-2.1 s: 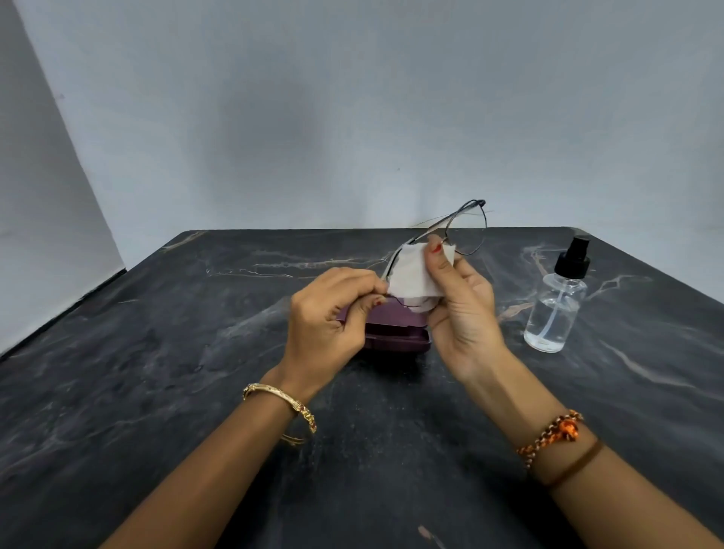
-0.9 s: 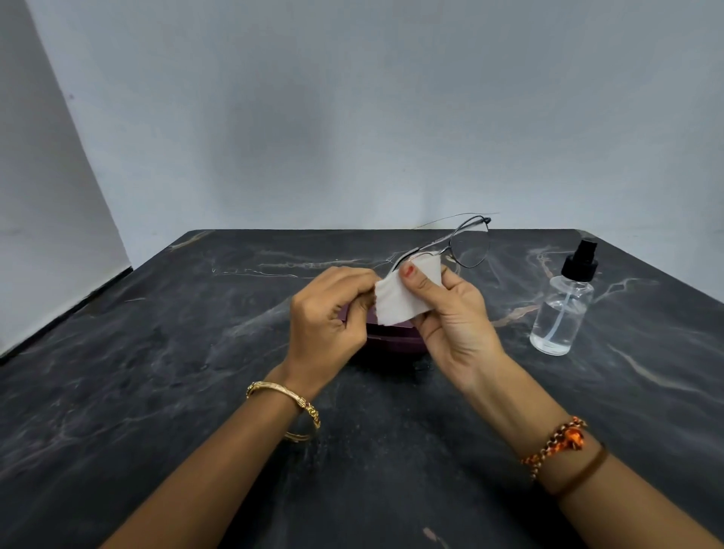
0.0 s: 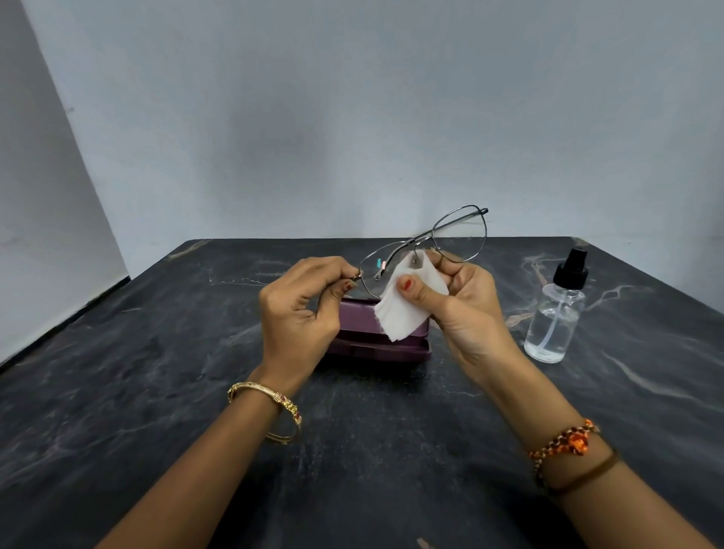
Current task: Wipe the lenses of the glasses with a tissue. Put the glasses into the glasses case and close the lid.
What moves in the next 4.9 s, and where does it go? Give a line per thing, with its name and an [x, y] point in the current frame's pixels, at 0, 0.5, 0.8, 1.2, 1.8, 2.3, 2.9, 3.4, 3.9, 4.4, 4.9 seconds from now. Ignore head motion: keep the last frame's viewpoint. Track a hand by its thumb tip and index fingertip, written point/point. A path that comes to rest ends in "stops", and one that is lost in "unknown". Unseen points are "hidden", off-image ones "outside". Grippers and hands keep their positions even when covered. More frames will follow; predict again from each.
metal-framed glasses: [422, 241] [399, 247] [388, 250] [377, 244] [379, 248] [395, 264] [395, 267] [375, 272] [371, 283] [222, 321] [222, 350]
white tissue: [408, 297] [453, 283] [474, 300] [464, 326] [456, 343] stops
left hand: [341, 272]/[353, 261] [327, 263]/[325, 240] [315, 261]/[305, 236] [308, 255]/[293, 232] [309, 255]/[298, 230] [324, 262]/[316, 236] [327, 265]/[325, 244] [316, 265]/[322, 258] [316, 268]/[319, 261] [165, 315]/[181, 294] [180, 339]/[186, 328]
right hand: [402, 286]/[404, 257] [441, 265]/[450, 256] [468, 277]/[475, 274] [462, 298]/[470, 289] [463, 271]/[458, 277] [461, 243]/[444, 255] [455, 247]/[448, 248] [435, 261]/[427, 259] [422, 277]/[413, 279] [294, 318]/[283, 326] [279, 343]/[268, 350]

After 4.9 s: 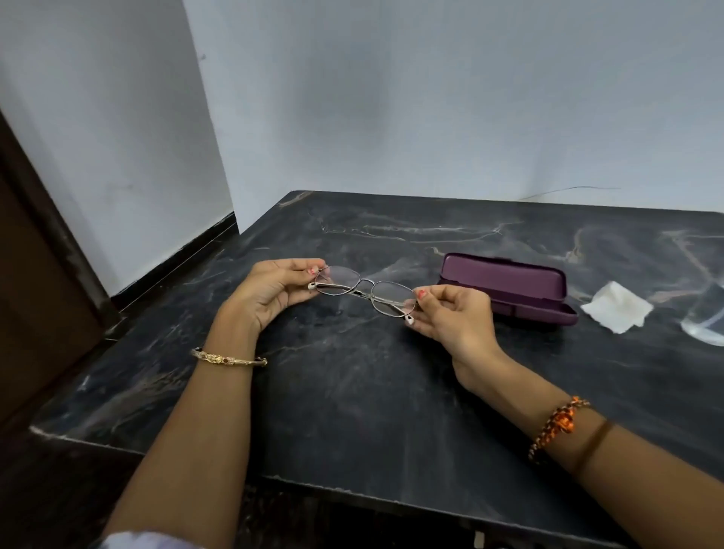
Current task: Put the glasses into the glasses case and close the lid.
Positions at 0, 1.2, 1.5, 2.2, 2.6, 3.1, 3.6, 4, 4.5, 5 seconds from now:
white tissue: [617, 308] [617, 308] [617, 308] [596, 308] [609, 280] [573, 261] [557, 263] [542, 258] [519, 264] [501, 297]
left hand: [317, 276]/[324, 267] [355, 230]/[355, 208] [455, 232]/[459, 218] [484, 256]/[486, 256] [510, 261]/[512, 238] [514, 250]/[529, 237] [564, 265]/[554, 248] [526, 251]/[531, 240] [469, 236]/[459, 227] [456, 270]/[449, 261]
right hand: [415, 290]/[409, 294] [459, 254]/[457, 230] [606, 247]/[598, 235] [619, 292]/[617, 284] [632, 255]/[625, 246] [582, 244]/[583, 235] [540, 254]/[559, 259] [543, 247]/[529, 247] [561, 255]/[557, 271] [544, 284]/[548, 299]

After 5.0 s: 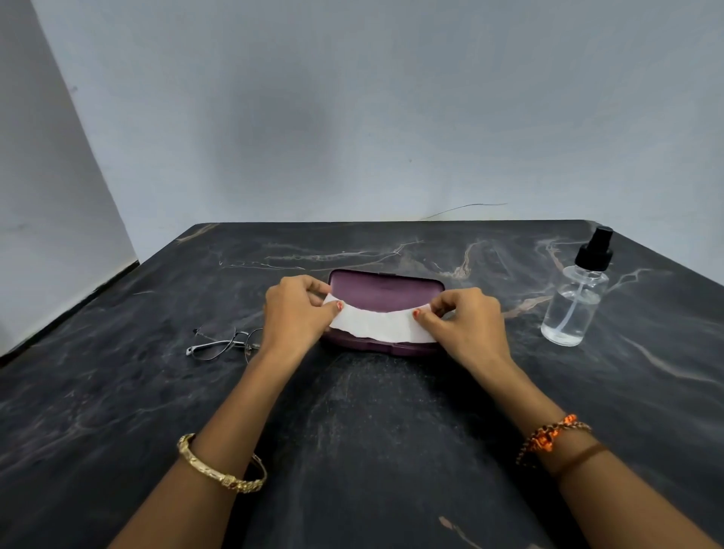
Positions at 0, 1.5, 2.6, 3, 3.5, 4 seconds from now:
left hand: [338, 300]/[332, 291] [342, 316]/[344, 305] [342, 306]/[351, 305] [342, 292]/[349, 289] [204, 288]/[210, 279] [177, 347]/[200, 326]
right hand: [420, 306]/[427, 319] [421, 313]/[417, 312] [413, 307]/[422, 326] [402, 309]/[404, 308] [321, 345]/[323, 328] [305, 360]/[310, 352]

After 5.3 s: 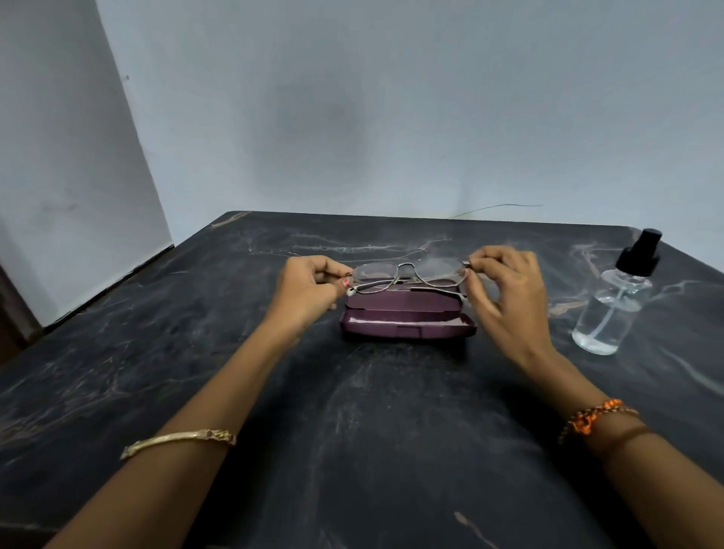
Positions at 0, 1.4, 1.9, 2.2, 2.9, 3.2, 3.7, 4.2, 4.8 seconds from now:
metal-framed glasses: [406, 274] [410, 314] [409, 316] [408, 316] [408, 318] [407, 321] [407, 321] [407, 321] hidden
left hand: [349, 278]/[355, 276] [349, 314]/[361, 307] [348, 313]/[362, 298] [373, 325]/[369, 296] [375, 331]/[370, 297] [373, 332]/[368, 296] [378, 335]/[368, 256] [379, 332]/[368, 252] [379, 329]/[387, 276]
right hand: [465, 272]/[463, 271] [466, 310]/[463, 313] [463, 312]/[456, 312] [461, 315]/[453, 314] [475, 310]/[450, 315] [443, 308]/[452, 267] [437, 345]/[444, 261] [433, 357]/[438, 279] [428, 345]/[413, 300]

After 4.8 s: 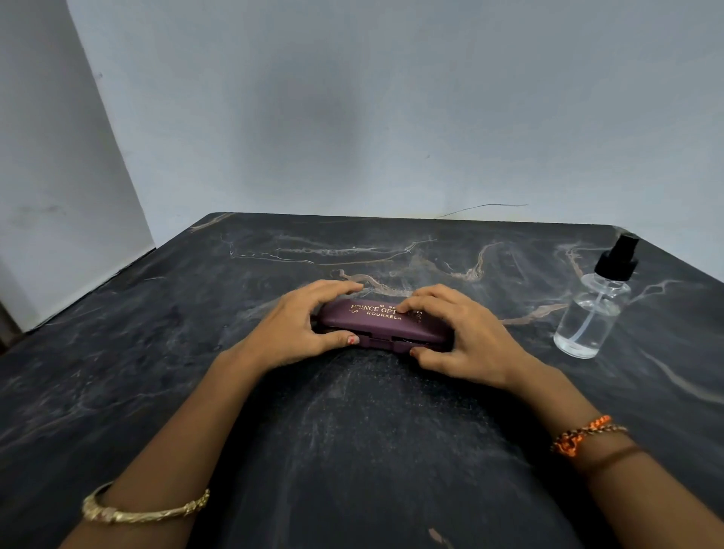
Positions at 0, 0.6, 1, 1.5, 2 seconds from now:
left hand: [359, 335]/[367, 281] [370, 341]/[380, 285] [369, 338]/[380, 288] [372, 342]/[380, 287] [368, 314]/[361, 267]
right hand: [408, 351]/[393, 305] [392, 343]/[385, 288] [391, 342]/[385, 289] [391, 345]/[385, 293] [395, 347]/[409, 272]

